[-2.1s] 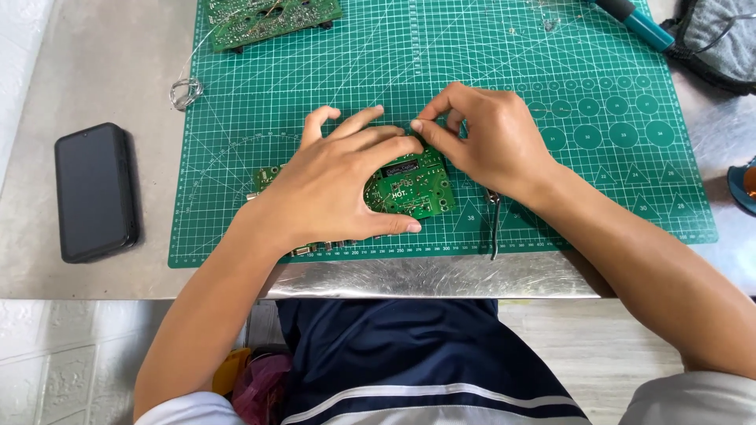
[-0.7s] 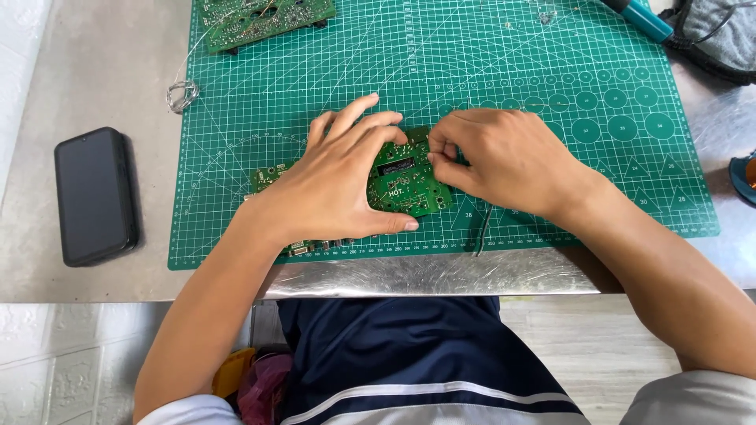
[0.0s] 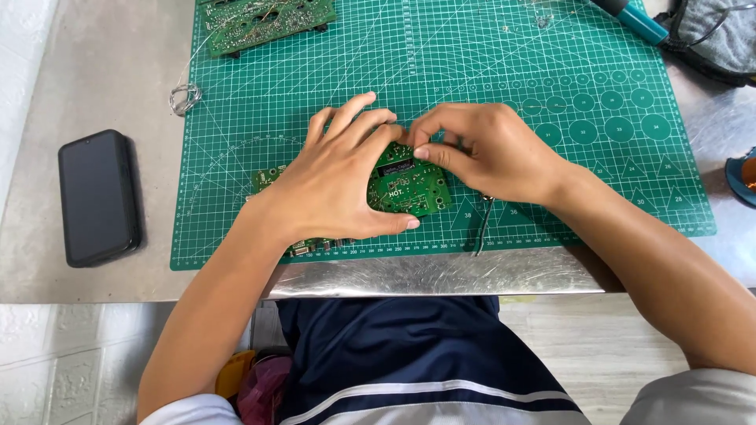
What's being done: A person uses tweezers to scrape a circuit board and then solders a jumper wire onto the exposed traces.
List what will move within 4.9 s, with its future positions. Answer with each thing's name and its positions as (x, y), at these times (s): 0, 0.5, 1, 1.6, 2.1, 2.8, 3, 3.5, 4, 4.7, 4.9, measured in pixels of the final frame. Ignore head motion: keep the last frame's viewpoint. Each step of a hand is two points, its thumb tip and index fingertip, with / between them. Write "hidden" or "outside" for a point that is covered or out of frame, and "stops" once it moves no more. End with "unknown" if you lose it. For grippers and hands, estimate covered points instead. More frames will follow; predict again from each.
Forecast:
left hand: (415, 226)/(402, 135) (410, 226)/(405, 140) (411, 228)/(400, 142) (411, 228)/(401, 143) (412, 225)/(404, 144) (414, 224)/(395, 136) (415, 222)/(394, 139) (417, 226)/(408, 158) (416, 223)/(396, 133) (414, 221)/(417, 161) (417, 220)/(414, 141)
right hand: (419, 155)/(414, 147) (420, 149)/(415, 146) (422, 139)/(415, 137) (421, 123)/(422, 120) (422, 135)/(423, 142) (422, 142)/(419, 145) (423, 145)/(422, 154) (417, 168)/(426, 180) (411, 179)/(434, 152) (416, 136)/(417, 151) (413, 133)/(416, 143)

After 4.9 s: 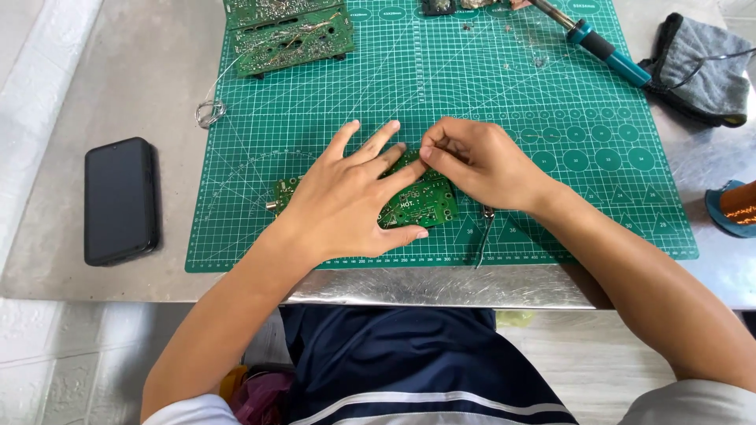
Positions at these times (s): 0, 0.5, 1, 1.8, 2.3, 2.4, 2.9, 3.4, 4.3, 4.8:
right hand: (424, 153)/(426, 162) (432, 152)/(434, 150) (443, 162)/(451, 170) (441, 179)/(446, 185) (449, 188)/(454, 193) (444, 188)/(452, 194) (431, 167)/(431, 175) (437, 165)/(437, 178) (434, 163)/(430, 171) (440, 143)/(440, 141)

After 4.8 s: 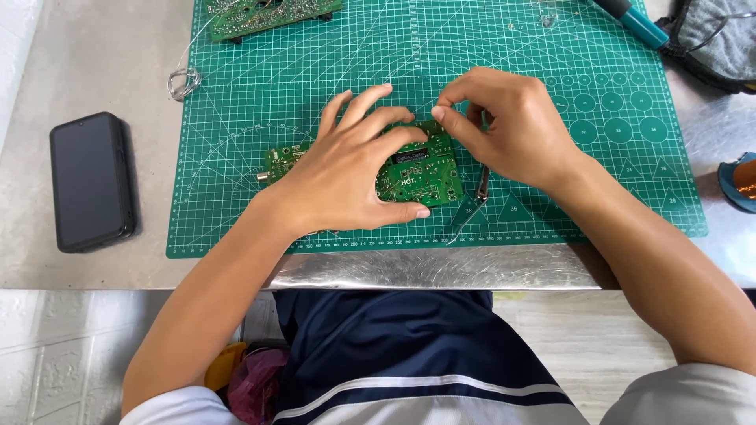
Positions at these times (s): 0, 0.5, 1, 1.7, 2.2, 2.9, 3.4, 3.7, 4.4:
left hand: (424, 217)/(425, 139) (427, 155)/(420, 147) (423, 161)/(426, 136) (425, 166)/(430, 127) (427, 169)/(431, 131) (425, 168)/(425, 131) (427, 169)/(428, 131) (426, 169)/(424, 128) (421, 166)/(406, 119)
right hand: (439, 114)/(439, 111) (429, 115)/(431, 115) (432, 110)/(433, 110) (464, 136)/(474, 144) (462, 145)/(476, 157) (466, 146)/(480, 159) (466, 159)/(483, 171) (465, 163)/(479, 171) (466, 155)/(463, 153)

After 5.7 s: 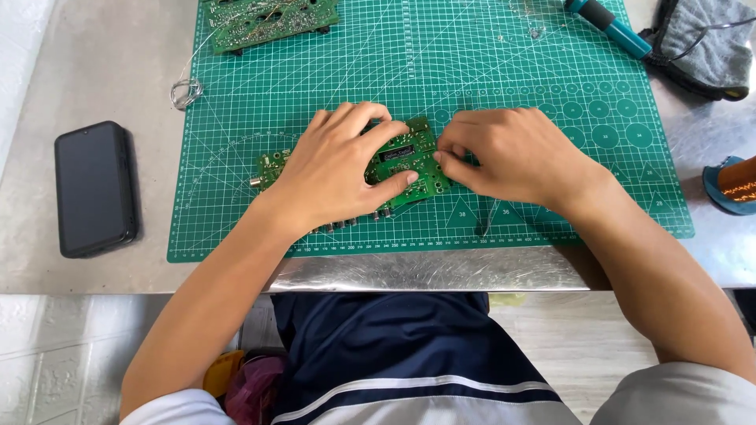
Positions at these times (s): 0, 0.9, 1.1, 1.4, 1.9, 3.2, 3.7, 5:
metal nail clipper: (491, 205) (491, 205) (491, 205) (491, 205) (491, 205) (491, 205) (481, 203) (480, 142)
left hand: (413, 179)/(403, 129) (411, 179)/(404, 132) (410, 179)/(403, 130) (410, 178)/(406, 130) (413, 180)/(403, 132) (408, 206)/(399, 112) (404, 213)/(396, 117) (402, 205)/(388, 214)
right hand: (442, 155)/(453, 161) (419, 153)/(408, 138) (431, 153)/(410, 147) (425, 159)/(416, 149) (411, 133)/(405, 129) (454, 153)/(450, 129) (428, 148)/(453, 159) (444, 197)/(450, 196)

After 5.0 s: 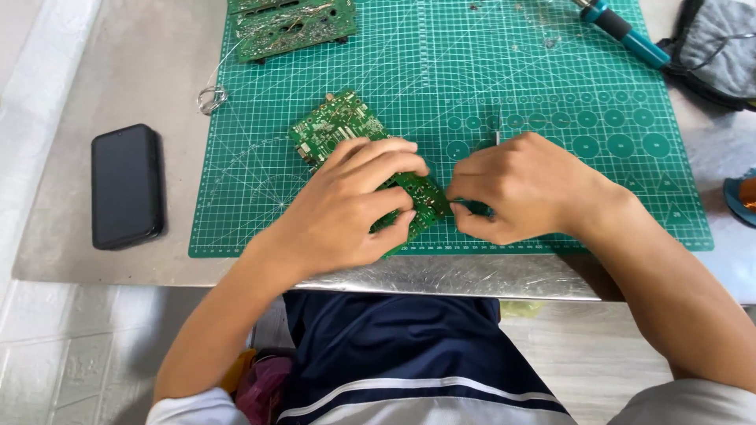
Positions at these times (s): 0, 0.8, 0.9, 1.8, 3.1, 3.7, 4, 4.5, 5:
green circuit board with ports and black slot: (369, 172) (349, 175) (348, 174) (351, 175) (357, 167) (357, 168) (358, 168) (359, 169) (367, 168)
left hand: (411, 209)/(398, 217) (374, 239)/(368, 250) (373, 242)/(369, 249) (364, 261)/(359, 251) (361, 248)/(369, 242) (375, 252)/(367, 245) (369, 247)/(366, 243) (376, 250)/(372, 241) (386, 231)/(373, 232)
right hand: (453, 203)/(460, 202) (399, 230)/(394, 225) (397, 228)/(390, 223) (387, 231)/(387, 232) (413, 232)/(395, 228) (405, 242)/(388, 234) (415, 237)/(394, 218) (400, 238)/(392, 225) (413, 240)/(394, 206)

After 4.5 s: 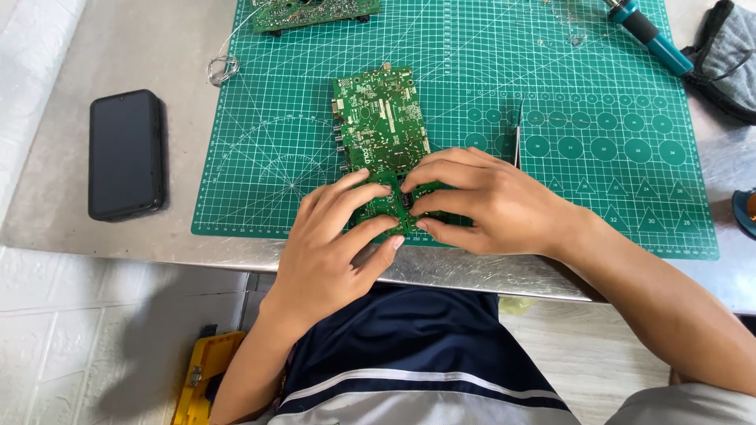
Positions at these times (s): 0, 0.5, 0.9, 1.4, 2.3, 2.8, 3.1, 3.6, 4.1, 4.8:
left hand: (398, 239)/(393, 229) (409, 219)/(394, 220) (409, 220)/(397, 221) (418, 221)/(399, 215) (395, 217)/(391, 220) (392, 224)/(382, 227) (373, 218)/(367, 221) (374, 212)/(367, 217) (368, 221)/(359, 221) (409, 211)/(394, 216)
right hand: (422, 228)/(413, 214) (434, 231)/(417, 194) (437, 231)/(419, 196) (438, 231)/(421, 198) (431, 239)/(416, 201) (427, 239)/(425, 212) (424, 238)/(422, 211) (420, 240)/(418, 214) (421, 241)/(420, 212) (430, 242)/(426, 212)

